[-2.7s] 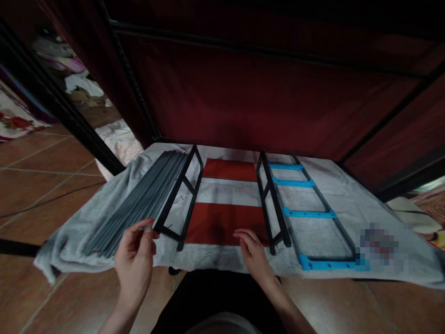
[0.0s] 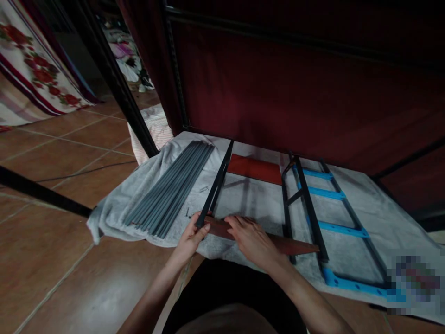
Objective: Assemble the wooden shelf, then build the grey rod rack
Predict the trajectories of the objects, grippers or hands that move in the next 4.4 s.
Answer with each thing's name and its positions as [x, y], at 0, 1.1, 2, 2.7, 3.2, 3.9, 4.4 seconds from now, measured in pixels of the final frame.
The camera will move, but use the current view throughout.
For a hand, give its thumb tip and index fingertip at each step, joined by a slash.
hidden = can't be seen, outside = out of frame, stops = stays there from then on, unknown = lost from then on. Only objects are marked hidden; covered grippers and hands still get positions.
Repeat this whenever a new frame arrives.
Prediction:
reddish-brown wooden board: [256, 239] [241, 241] [235, 242] [236, 239] [237, 236] [247, 239] [252, 240]
small dark screw: hidden [183, 215] hidden [189, 218] [192, 219] [195, 220] [197, 218]
left hand: [210, 225]/[210, 214] [206, 231]/[205, 210] [188, 218]/[192, 219] [189, 220]/[196, 223] [193, 219]/[202, 223] [199, 217]/[198, 219] [199, 216]/[198, 218]
right hand: [231, 232]/[223, 228] [214, 232]/[200, 213] [212, 232]/[198, 215] [214, 227]/[206, 218] [212, 227]/[203, 221] stops

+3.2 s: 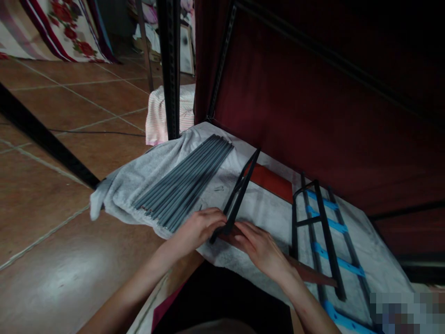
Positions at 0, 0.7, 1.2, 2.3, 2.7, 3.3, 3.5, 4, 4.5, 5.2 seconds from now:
reddish-brown wooden board: [273, 256] [279, 260] [281, 262] [282, 261] [282, 262] [281, 262] [281, 261] stops
left hand: [225, 224]/[231, 230] [231, 223]/[226, 223] [232, 223]/[225, 222] [226, 223]/[226, 217] [227, 222]/[226, 219] [228, 220]/[225, 222] [228, 223]/[227, 218] [228, 223]/[226, 224] [229, 225]/[227, 225] [228, 226]/[227, 228]

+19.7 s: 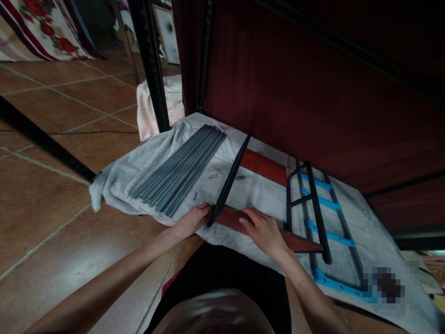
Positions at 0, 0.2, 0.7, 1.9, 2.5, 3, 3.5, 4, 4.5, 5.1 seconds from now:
black metal side frame: [230, 179] [230, 179] [230, 179] [230, 179] [230, 179] [236, 173] [241, 168] stops
black metal side frame: [305, 200] [305, 200] [305, 200] [305, 200] [305, 200] [305, 200] [301, 206] [303, 206] [313, 206] [313, 207]
right hand: [243, 219]/[239, 216] [243, 219]/[239, 215] [243, 219]/[239, 216] [242, 219]/[239, 215] [250, 223]/[246, 210] [297, 269]/[292, 256] [296, 254]/[290, 247] stops

